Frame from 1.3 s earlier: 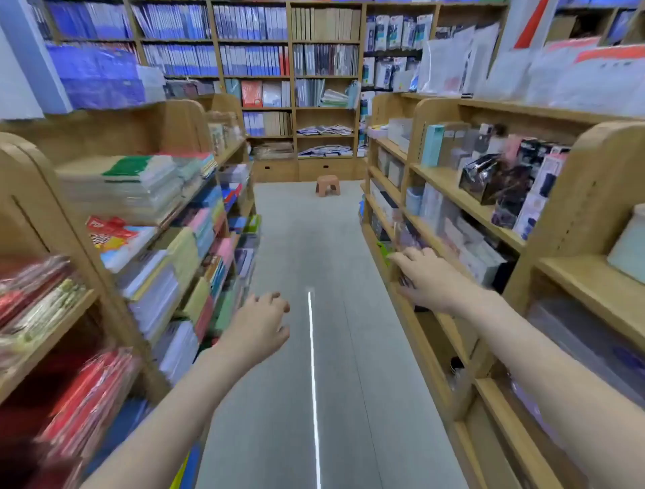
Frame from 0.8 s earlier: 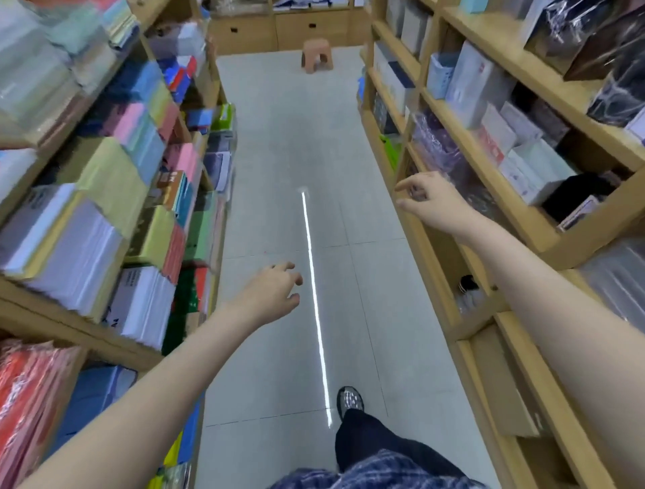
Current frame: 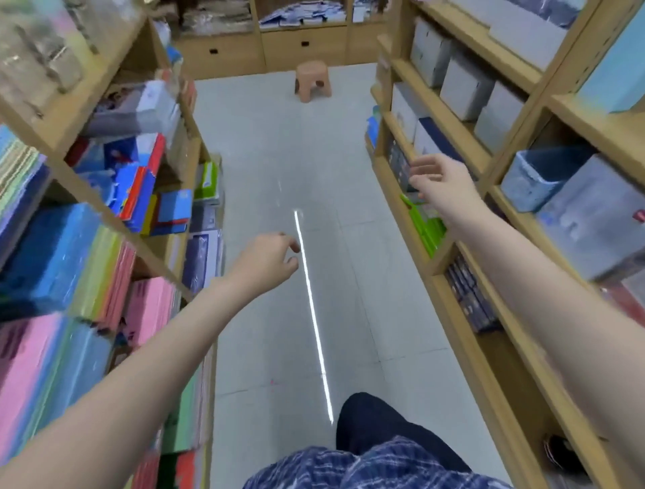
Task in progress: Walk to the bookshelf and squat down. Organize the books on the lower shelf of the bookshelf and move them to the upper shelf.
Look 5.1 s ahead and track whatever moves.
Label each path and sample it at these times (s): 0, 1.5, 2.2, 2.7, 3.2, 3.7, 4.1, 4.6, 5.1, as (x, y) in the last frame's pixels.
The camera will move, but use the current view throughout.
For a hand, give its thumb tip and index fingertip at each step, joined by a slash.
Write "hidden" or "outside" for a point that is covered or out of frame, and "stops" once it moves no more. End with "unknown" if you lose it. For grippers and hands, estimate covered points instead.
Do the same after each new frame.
left hand: (293, 251)/(297, 244) outside outside outside outside outside outside outside outside
right hand: (411, 175)/(408, 162) outside outside outside outside outside outside outside outside

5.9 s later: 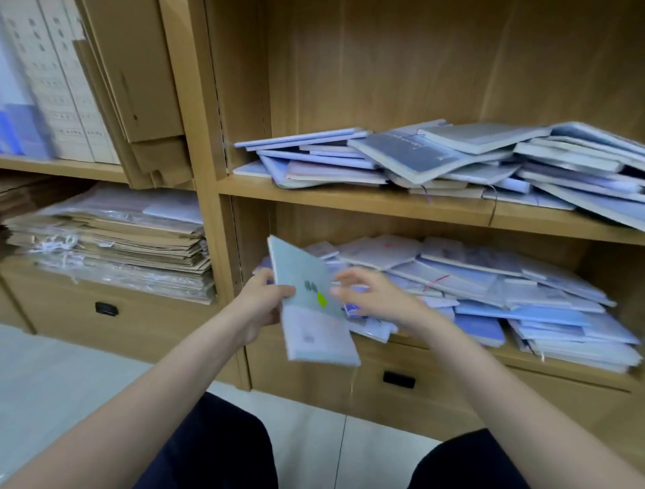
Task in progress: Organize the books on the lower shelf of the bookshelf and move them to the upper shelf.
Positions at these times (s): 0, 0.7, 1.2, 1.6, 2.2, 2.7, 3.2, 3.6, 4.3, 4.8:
pale green notebook with white band: (312, 300) (358, 128) (285, 138) (270, 148) stops
stack of Scenery notebooks with blue sky cover: (300, 139) (300, 139) (300, 139) (310, 140) (328, 114) (328, 130) (312, 168) (318, 149) (339, 252) (312, 303)
left hand: (294, 287)/(290, 281) (257, 183)/(256, 161) (253, 145)/(248, 119) (284, 134)/(284, 124) (276, 131)/(272, 134) (273, 135)/(252, 118) (295, 183)/(287, 169) (301, 183)/(304, 174) (295, 301)/(284, 240) (269, 327)/(280, 292)
right hand: (327, 294)/(330, 282) (390, 139)/(388, 131) (310, 93)/(312, 99) (338, 141)/(330, 130) (375, 67)/(376, 60) (358, 137)/(355, 133) (348, 149)/(363, 130) (344, 98)/(348, 80) (388, 260)/(397, 188) (347, 304)/(350, 273)

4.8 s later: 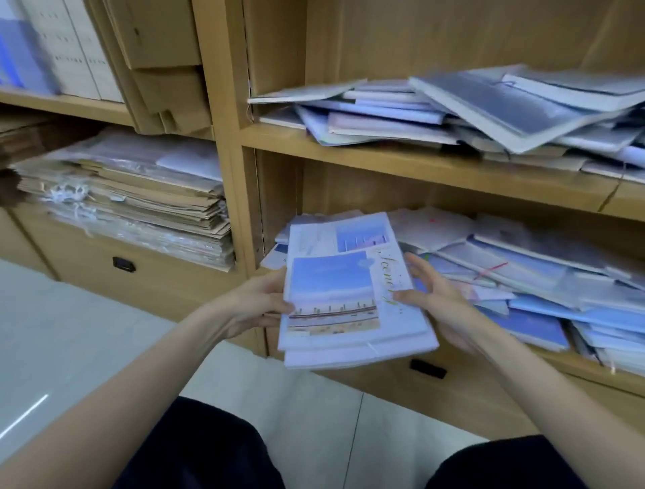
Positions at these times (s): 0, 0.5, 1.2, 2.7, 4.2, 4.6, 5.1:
stack of Scenery notebooks with blue sky cover: (350, 289) (390, 236) (409, 225) (332, 216) stops
pair of blue winter landscape notebooks: (322, 219) (322, 219) (326, 218) (362, 257) (343, 258) (334, 274) (339, 232)
left hand: (297, 312)/(312, 272) (311, 256)/(309, 228) (297, 218)/(300, 218) (320, 254)/(328, 286) (316, 261)/(324, 254) (318, 274)/(321, 258) (284, 224)/(297, 212)
right hand: (391, 294)/(397, 256) (425, 238)/(440, 216) (449, 214)/(473, 193) (402, 253)/(413, 250) (342, 286)/(352, 283) (370, 272)/(376, 266) (381, 240)/(375, 237)

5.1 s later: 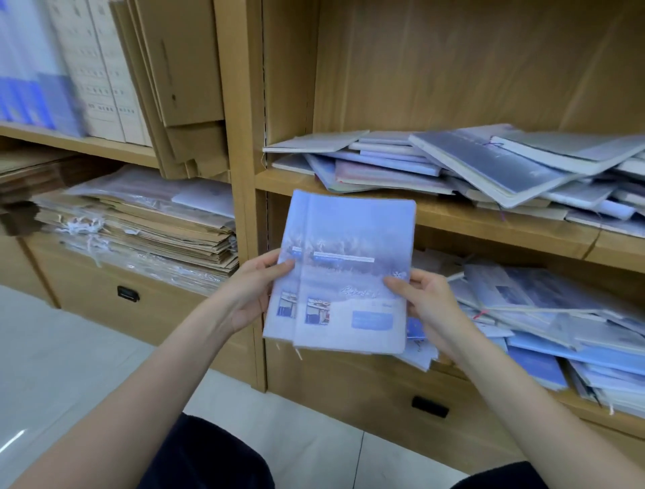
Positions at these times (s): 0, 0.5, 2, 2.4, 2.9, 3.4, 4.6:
pair of blue winter landscape notebooks: (346, 272) (360, 259) (331, 117) (332, 134) stops
navy and white notebook with script title: (494, 163) (494, 163) (494, 163) (494, 163) (470, 157) (465, 27) (343, 265)
left hand: (295, 264)/(307, 253) (318, 235)/(337, 236) (292, 151)/(278, 106) (331, 149)/(329, 102) (383, 176)/(383, 156) (370, 125)/(386, 129) (300, 278)/(304, 256)
right hand: (385, 280)/(379, 277) (402, 266)/(386, 259) (354, 111)/(362, 103) (407, 110)/(410, 105) (496, 219)/(496, 175) (538, 8)/outside (379, 259)/(380, 257)

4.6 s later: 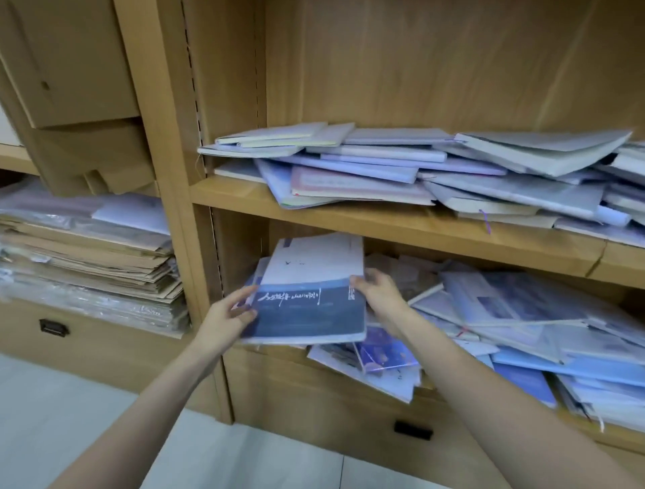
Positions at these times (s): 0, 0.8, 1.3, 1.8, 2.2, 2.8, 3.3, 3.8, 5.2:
navy and white notebook with script title: (307, 289) (284, 281) (279, 283) stops
white illustrated notebook with green ribbon: (403, 274) (382, 277) (389, 306) (434, 241) (410, 76) (395, 138) stops
blue lighthouse notebook: (484, 297) (484, 297) (484, 297) (484, 297) (484, 297) (484, 297) (484, 297) (476, 331) (446, 323)
blue Silent World notebook: (529, 297) (529, 297) (529, 297) (529, 297) (529, 297) (529, 297) (529, 297) hidden (375, 358)
left hand: (256, 309)/(260, 282) (275, 347)/(315, 311) (287, 332)/(312, 302) (345, 265)/(345, 229) (336, 207)/(336, 183) (375, 396)/(373, 357) (371, 377)/(380, 343) (412, 305)/(417, 317) (354, 316)/(363, 342)
right hand: (350, 278)/(351, 274) (400, 332)/(404, 313) (433, 370)/(411, 324) (518, 238)/(525, 217) (447, 91)/(429, 74) (440, 388)/(436, 347) (481, 339)/(490, 309) (487, 365)/(475, 355) (504, 342)/(489, 337)

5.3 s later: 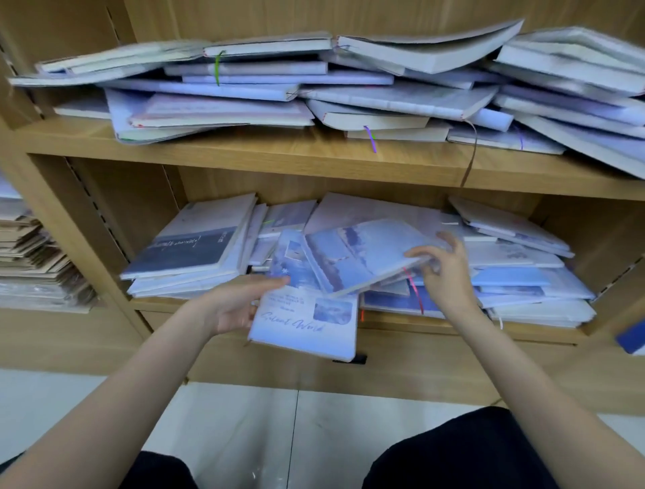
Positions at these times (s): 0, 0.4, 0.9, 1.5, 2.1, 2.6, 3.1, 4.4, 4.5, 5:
blue lighthouse notebook: (365, 255) (357, 262) (270, 294) outside (242, 31) stops
blue Silent World notebook: (305, 300) (276, 311) (167, 292) outside (249, 43) stops
grey notebook with pink sticker and blue notebook pair: (512, 226) (512, 226) (512, 226) (512, 226) (512, 226) (512, 226) (506, 223) (440, 251) (441, 260) (390, 249)
left hand: (294, 285)/(293, 287) (261, 307)/(258, 257) (173, 311)/(175, 227) outside (318, 231)/(340, 219) (389, 257)/(392, 241) (383, 262)/(397, 241) (379, 304)/(400, 252) (394, 284)/(402, 247) (335, 223)/(334, 216)
right hand: (424, 270)/(404, 257) (399, 256)/(401, 247) (313, 218)/(306, 205) outside (442, 193)/(436, 177) (490, 249)/(503, 223) (515, 241)/(502, 232) (485, 290)/(468, 270) (473, 292)/(466, 272) (493, 209)/(552, 141)

